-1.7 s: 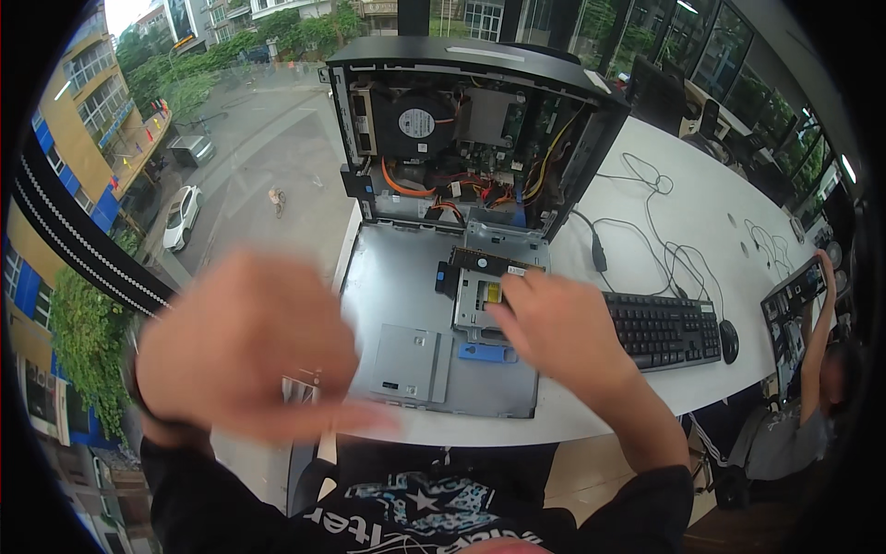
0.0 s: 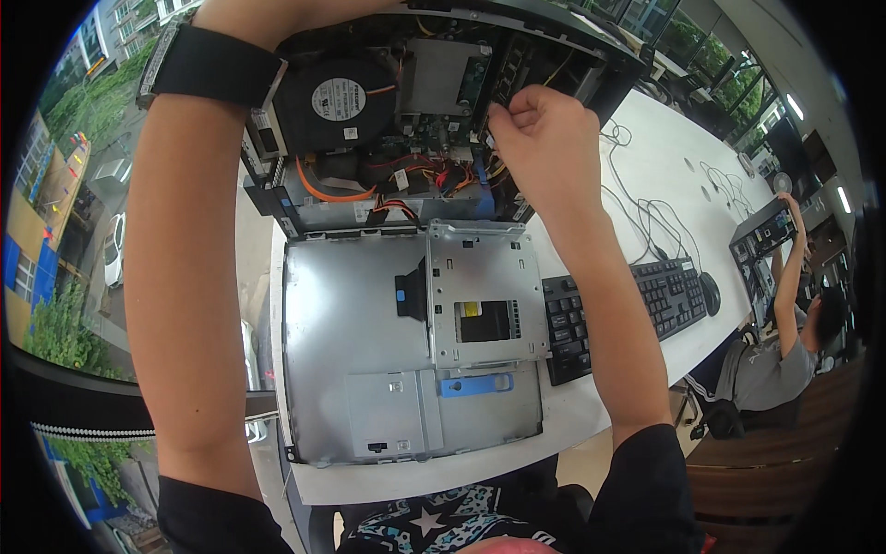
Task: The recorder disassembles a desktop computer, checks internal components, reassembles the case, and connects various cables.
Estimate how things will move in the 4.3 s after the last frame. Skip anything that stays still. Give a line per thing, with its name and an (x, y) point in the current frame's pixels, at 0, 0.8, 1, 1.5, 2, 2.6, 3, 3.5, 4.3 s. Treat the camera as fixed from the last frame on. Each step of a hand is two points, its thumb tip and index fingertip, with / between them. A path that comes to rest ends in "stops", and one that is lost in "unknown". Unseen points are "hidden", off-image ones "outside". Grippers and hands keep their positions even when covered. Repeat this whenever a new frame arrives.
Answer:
black desktop computer case: (422, 104) (417, 104) (415, 105) (401, 111) (390, 119) (387, 121) (390, 121) (409, 125) (424, 117)
right hand: (497, 112)/(505, 120) (499, 111)/(506, 118) (500, 109)/(505, 117) (494, 102)/(502, 108) (497, 100)/(507, 115) (494, 99)/(506, 113) (500, 81)/(516, 99) (505, 55)/(519, 72) (504, 50)/(509, 61)

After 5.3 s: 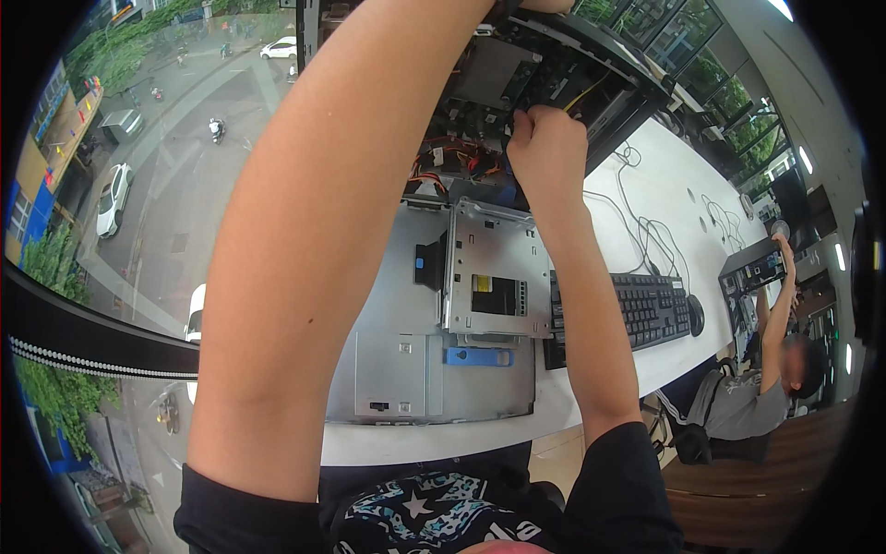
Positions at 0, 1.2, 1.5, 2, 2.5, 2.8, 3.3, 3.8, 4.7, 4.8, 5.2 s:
black desktop computer case: (478, 100) (707, 125) (707, 125) (707, 125) (707, 125) (707, 125) (707, 125) (651, 78) (591, 71) (583, 71) (597, 74)
silver metal drive cage: (498, 274) (491, 275) (489, 272) (504, 272) (540, 146) (541, 130) (545, 124) (540, 116) (529, 111) (526, 110) (528, 100)
left hand: (555, 1)/(524, 2) (479, 265)/(432, 254) (461, 275)/(410, 266) (474, 282)/(426, 277) (511, 157)/(457, 152) (508, 135)/(457, 130) (505, 122)/(458, 116) (504, 116)/(463, 105) (504, 111)/(461, 103) (503, 112)/(460, 102) (499, 102)/(456, 98)
right hand: (520, 114)/(525, 129) (541, 261)/(542, 276) (529, 263)/(526, 263) (545, 267)/(542, 250) (580, 145)/(578, 145) (586, 127)/(582, 134) (586, 111)/(593, 135) (586, 88)/(602, 83) (565, 107)/(559, 87) (549, 118)/(555, 90) (549, 110)/(561, 88)

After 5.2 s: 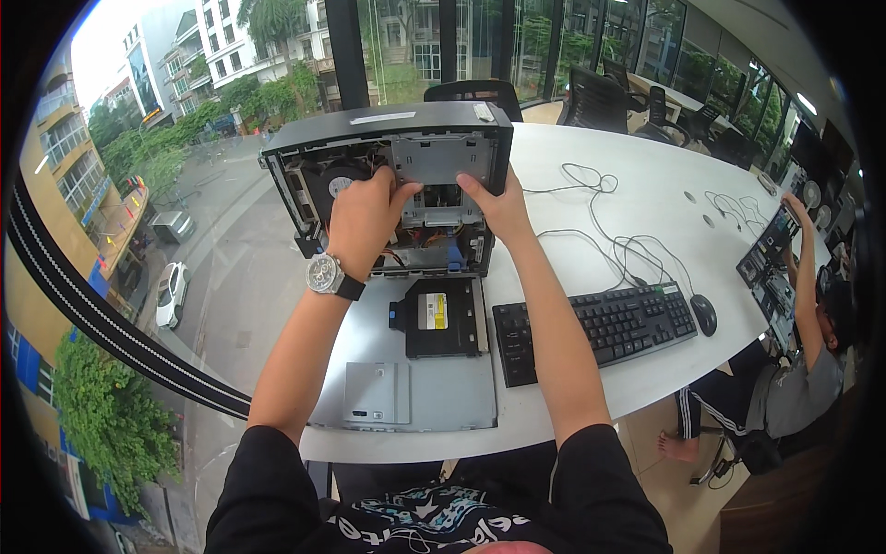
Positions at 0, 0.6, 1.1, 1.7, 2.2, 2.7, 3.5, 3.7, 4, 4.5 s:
black desktop computer case: (385, 166) (391, 183) (393, 192) (390, 186) (350, 172) (366, 178) (366, 183) (392, 183) (391, 195) (390, 198)
black optical drive with yellow label: (439, 317) (439, 317) (444, 318) (432, 284) (437, 188) (438, 188) (439, 187) (429, 184) stops
left hand: (416, 187)/(390, 193) (417, 199)/(388, 203) (438, 366)/(445, 282) (423, 334)/(442, 253) (431, 233)/(460, 171) (441, 230)/(464, 175) (445, 211)/(464, 170) (412, 192)/(400, 145) (417, 174)/(386, 108) (404, 189)/(393, 116)
right hand: (459, 179)/(478, 154) (457, 180)/(478, 152) (457, 184)/(478, 150) (495, 176)/(482, 150) (498, 172)/(479, 151) (480, 179)/(483, 151) (471, 179)/(480, 151) (469, 180)/(481, 151) (464, 180)/(480, 151) (472, 180)/(478, 156)

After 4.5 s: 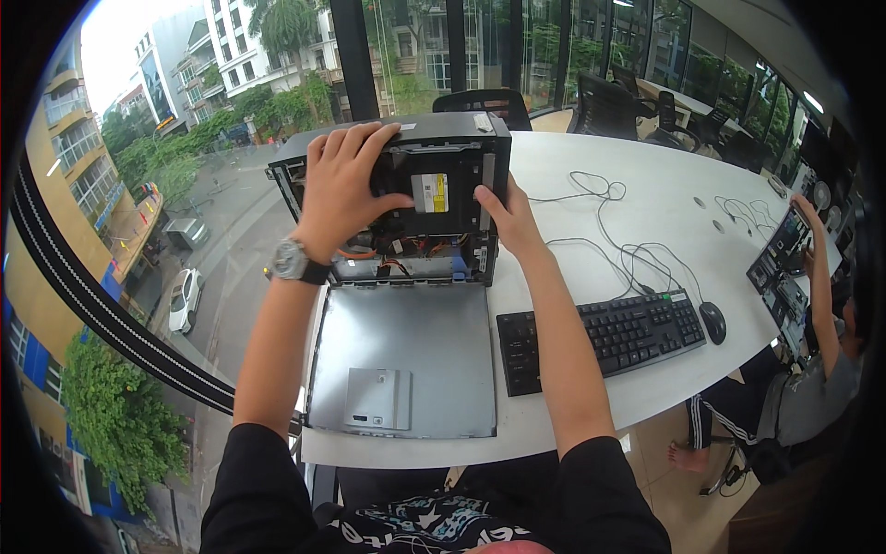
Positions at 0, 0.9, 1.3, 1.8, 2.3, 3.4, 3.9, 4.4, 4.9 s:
black desktop computer case: (393, 208) (398, 210) (374, 201) (377, 219) (387, 214) (405, 197) (413, 205) (408, 199) (401, 203)
orange SATA cable: (354, 255) (354, 255) (354, 255) (339, 248) (344, 233) (345, 232) (348, 232) (336, 246) (336, 246)
left hand: (407, 199)/(394, 128) (399, 194)/(389, 129) (268, 181)/(273, 161) (311, 211)/(343, 203) (305, 211)/(341, 202) (310, 209)/(344, 203) (312, 218)/(346, 205) (316, 219)/(340, 204) (305, 230)/(329, 217)
right hand: (475, 189)/(481, 166) (508, 182)/(490, 166) (416, 236)/(424, 224) (372, 243)/(367, 235) (372, 227)/(362, 218) (371, 224)/(359, 216) (376, 230)/(368, 222) (413, 344)/(407, 304) (471, 440)/(470, 421)

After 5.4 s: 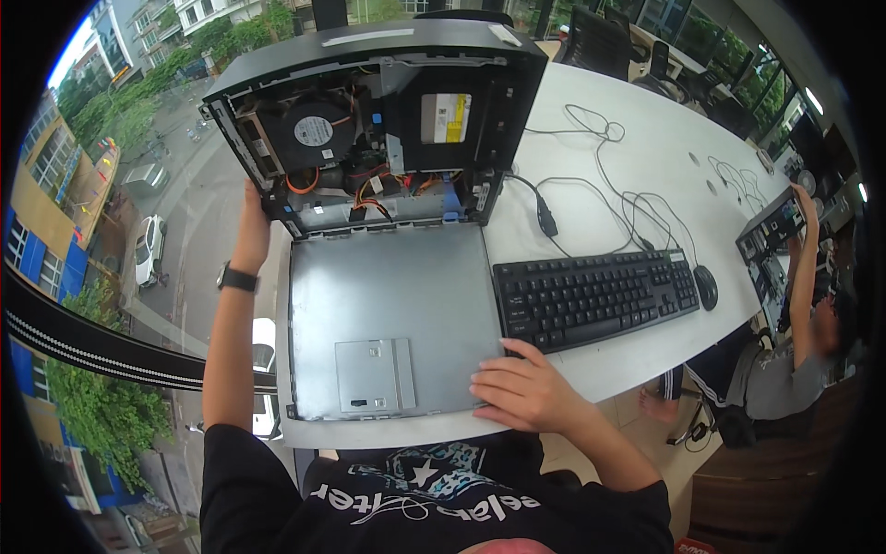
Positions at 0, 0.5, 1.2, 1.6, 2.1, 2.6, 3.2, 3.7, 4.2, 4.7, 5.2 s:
black desktop computer case: (371, 136) (352, 121) (352, 121) (352, 121) (352, 121) (352, 121) (361, 111) (370, 120) (370, 122) (387, 126) (390, 138)
computer side panel: (392, 321) (399, 315) (400, 321) (393, 318) (387, 309) (362, 200) (363, 163) (375, 162) (372, 161) (383, 151) (390, 149)
left hand: (246, 181)/(268, 165) (319, 422)/(316, 395) (321, 427)/(315, 419) (312, 425)/(304, 417) (283, 405)/(273, 396) (224, 169)/(230, 171) (290, 28)/(262, 27) (330, 27)/(303, 73) (335, 21)/(299, 74) (321, 29)/(302, 65) (312, 58)/(303, 49)
right hand: (481, 412)/(482, 393) (496, 404)/(494, 396) (499, 405)/(495, 399) (509, 401)/(502, 396) (529, 378)/(521, 372) (531, 121)/(531, 95) (418, 30)/(450, 45) (426, 15)/(456, 43) (425, 9)/(454, 47) (416, 17)/(446, 41) (480, 126)/(486, 70)

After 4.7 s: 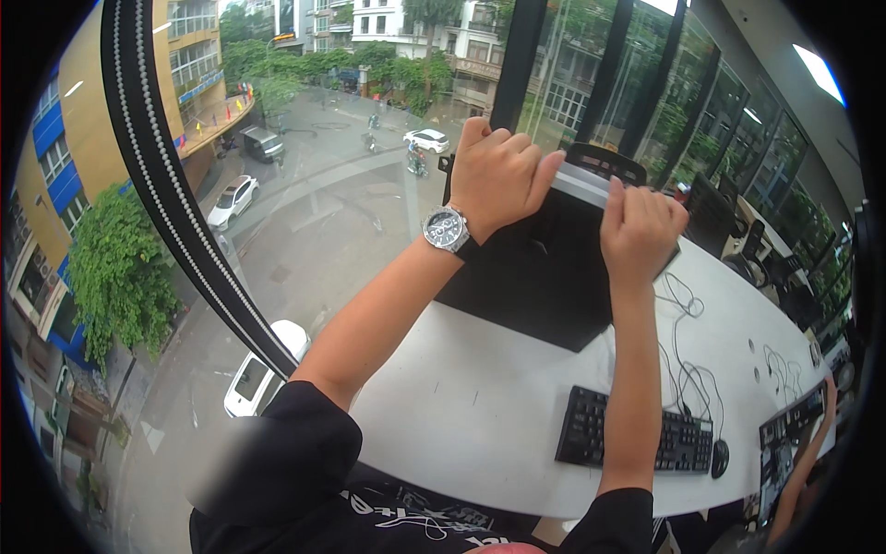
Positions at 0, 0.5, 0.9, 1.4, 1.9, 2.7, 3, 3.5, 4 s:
black desktop computer case: (554, 249) (555, 266) (556, 259) (553, 260) (571, 268) (569, 236) (559, 273) (551, 275) (558, 256)
left hand: (553, 159)/(525, 174) (538, 176)/(532, 163) (528, 161)/(516, 159) (528, 168)/(523, 161) (525, 160)/(525, 157) (653, 308)/(673, 299) (627, 305)/(649, 307) (624, 303)/(641, 288) (621, 362)/(624, 317)
right hand: (612, 183)/(623, 209) (622, 283)/(642, 246) (647, 334)/(647, 322) (599, 301)/(613, 248) (583, 333)/(617, 282) (567, 203)/(537, 195) (554, 198)/(524, 190) (545, 229)/(519, 221) (539, 217)/(513, 213)

